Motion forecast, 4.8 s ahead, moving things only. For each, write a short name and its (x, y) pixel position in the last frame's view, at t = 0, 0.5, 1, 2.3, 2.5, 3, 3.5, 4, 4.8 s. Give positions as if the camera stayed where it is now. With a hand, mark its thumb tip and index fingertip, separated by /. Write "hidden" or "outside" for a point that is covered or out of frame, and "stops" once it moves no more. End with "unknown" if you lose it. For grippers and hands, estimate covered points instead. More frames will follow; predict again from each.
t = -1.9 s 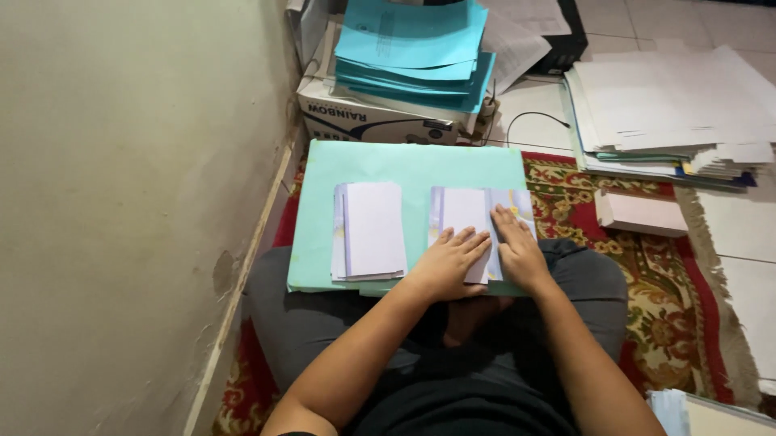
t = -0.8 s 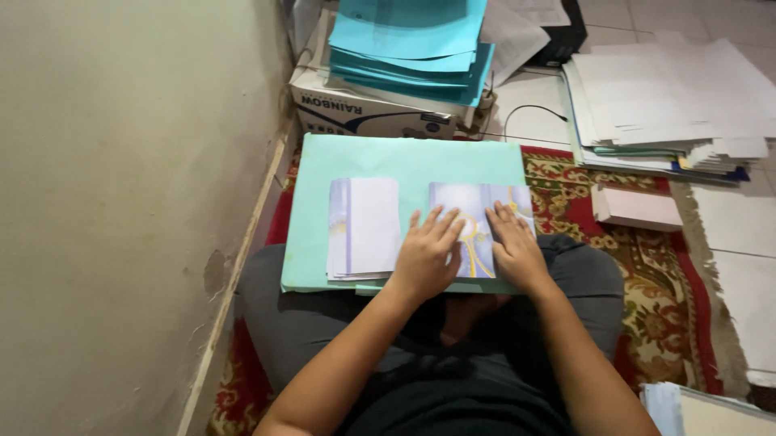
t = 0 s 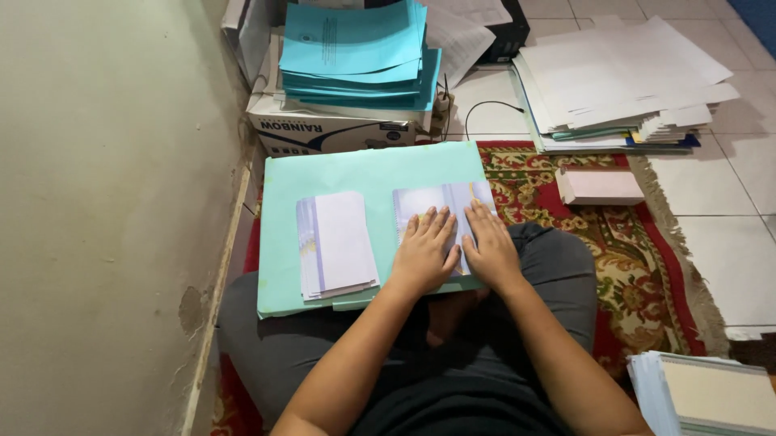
left hand: (457, 250)/(452, 217) (458, 250)/(452, 216) (457, 250)/(452, 216) (456, 250)/(450, 216) (456, 249)/(450, 216) (457, 250)/(450, 217) (442, 237)/(451, 214) (450, 228)/(448, 220) (447, 230)/(447, 217)
right hand: (466, 240)/(465, 209) (464, 236)/(470, 207) (464, 236)/(470, 207) (476, 234)/(504, 214) (478, 233)/(495, 215) (495, 224)/(497, 206) (477, 233)/(463, 223) (468, 236)/(453, 226) (481, 227)/(463, 218)

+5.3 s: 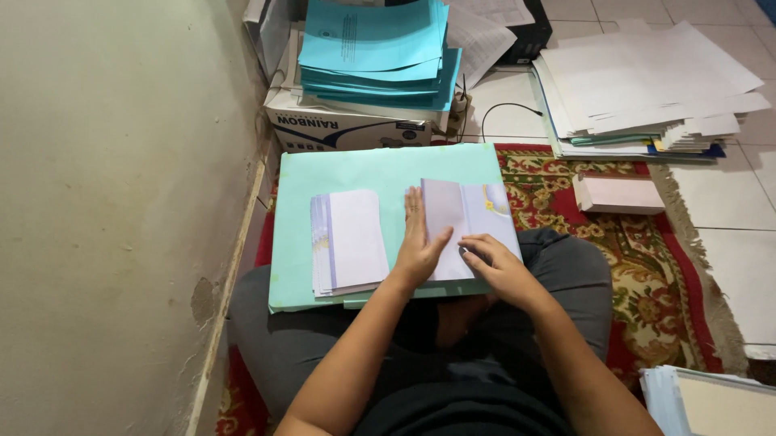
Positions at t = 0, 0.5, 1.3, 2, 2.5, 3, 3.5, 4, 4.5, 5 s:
left hand: (452, 228)/(420, 188) (447, 244)/(448, 212) (451, 243)/(441, 212) (455, 215)/(456, 195) (454, 205)/(452, 184) (453, 208)/(450, 185) (452, 207)/(446, 185) stops
right hand: (466, 256)/(457, 246) (474, 263)/(453, 240) (469, 267)/(455, 232) (471, 265)/(464, 229) (466, 255)/(459, 222) (465, 250)/(455, 220) (463, 240)/(454, 210) (464, 242)/(456, 214) (466, 248)/(458, 216) (461, 231)/(451, 200)

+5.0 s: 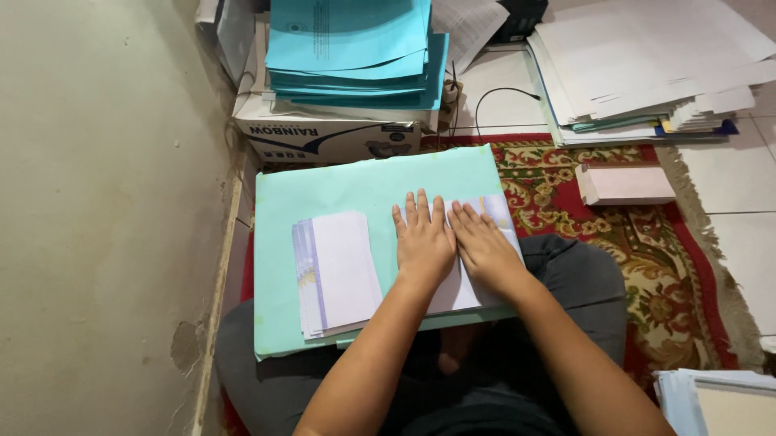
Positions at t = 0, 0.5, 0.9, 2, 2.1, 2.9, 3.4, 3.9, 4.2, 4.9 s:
lavender invitation card with gold ornament: (436, 257) (433, 255) (434, 255) (343, 275) stops
left hand: (447, 225)/(438, 199) (445, 223)/(438, 197) (446, 222)/(439, 196) (375, 314)/(386, 290) (390, 331)/(393, 293) (467, 275)/(466, 237) (450, 268)/(446, 247) (460, 283)/(471, 244) (468, 269)/(468, 254) (452, 274)/(437, 230)
right hand: (461, 246)/(448, 211) (457, 234)/(449, 201) (469, 299)/(464, 259) (474, 265)/(472, 247) (473, 266)/(472, 248) (508, 255)/(512, 232) (507, 262)/(514, 236) (504, 261)/(519, 222) (492, 284)/(469, 258) (470, 283)/(459, 251)

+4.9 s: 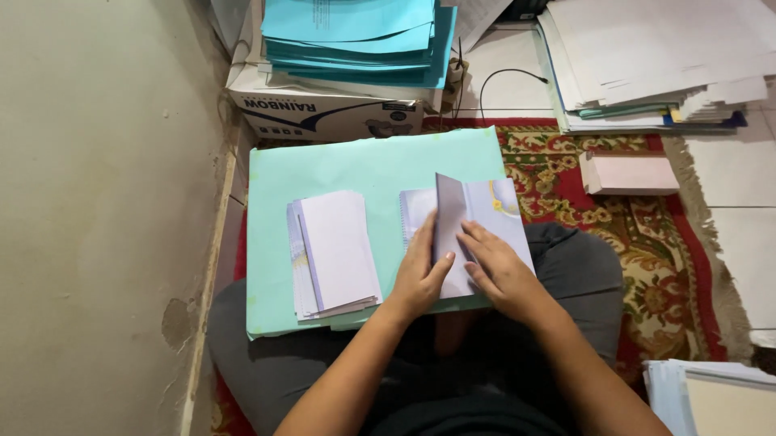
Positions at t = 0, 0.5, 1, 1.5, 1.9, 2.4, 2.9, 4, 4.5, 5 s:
left hand: (451, 256)/(436, 212) (460, 261)/(454, 221) (461, 259)/(453, 220) (456, 259)/(451, 220) (463, 222)/(459, 181) (459, 217)/(455, 184) (481, 209)/(454, 183) (459, 221)/(459, 184) (464, 225)/(465, 196) (462, 231)/(458, 196)
right hand: (468, 266)/(458, 233) (470, 240)/(449, 207) (472, 257)/(459, 221) (463, 229)/(461, 193) (477, 278)/(468, 241) (468, 224)/(459, 189) (471, 265)/(459, 233) (471, 229)/(461, 193) (479, 281)/(471, 242) (474, 258)/(467, 218)

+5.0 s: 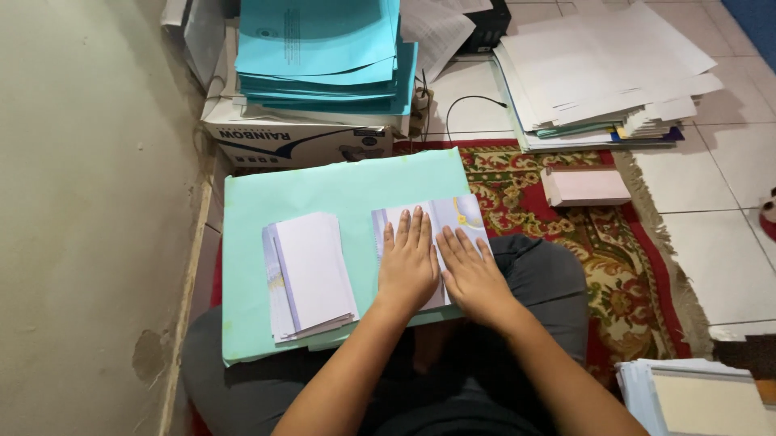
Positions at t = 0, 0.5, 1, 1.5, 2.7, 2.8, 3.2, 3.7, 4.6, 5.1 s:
lavender invitation card with gold ornament: (409, 258) (411, 260) (411, 261) (408, 258) (413, 262) (412, 262) (331, 268) (314, 271) stops
stack of unfolded lavender invitation cards: (446, 248) (446, 248) (446, 248) (446, 248) (446, 248) (446, 248) (446, 248) (446, 248) (429, 254) (429, 254)
left hand: (432, 250)/(427, 216) (427, 257)/(420, 219) (426, 253)/(420, 219) (428, 247)/(435, 209) (440, 319)/(447, 271) (427, 310)/(445, 276) (350, 302)/(370, 279) (412, 280)/(417, 246) (419, 261)/(397, 228) (423, 262)/(404, 230)
right hand: (446, 275)/(438, 238) (438, 255)/(429, 221) (432, 239)/(423, 205) (447, 300)/(436, 262) (445, 241)/(439, 211) (444, 240)/(438, 211) (439, 243)/(434, 214) (436, 243)/(433, 215) (469, 252)/(479, 225) (471, 251)/(480, 224)

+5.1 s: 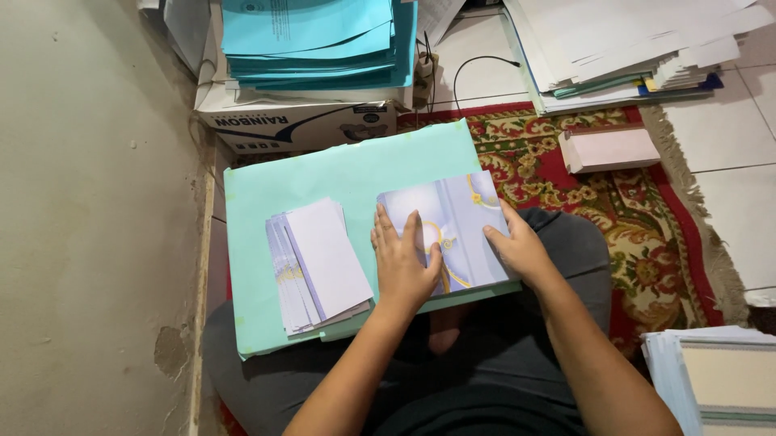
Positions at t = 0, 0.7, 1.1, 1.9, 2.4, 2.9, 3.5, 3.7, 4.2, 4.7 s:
stack of unfolded lavender invitation cards: (443, 236) (443, 233) (445, 235) (458, 233) (470, 220) (468, 223) (466, 232) (474, 229) (465, 228) (461, 243)
left hand: (436, 246)/(415, 213) (436, 245)/(416, 213) (436, 244)/(416, 214) (433, 243)/(416, 212) (420, 234)/(415, 231) (423, 247)/(389, 211) (421, 250)/(409, 222) (423, 255)/(388, 213) (423, 250)/(410, 230) (413, 252)/(417, 247)
right hand: (488, 231)/(497, 200) (483, 229)/(495, 203) (491, 227)/(498, 205) (500, 228)/(506, 209) (519, 224)/(527, 201) (514, 241)/(517, 208) (518, 229)/(520, 194) (514, 235)/(517, 204) (506, 228)/(507, 214) (508, 225)/(502, 219)

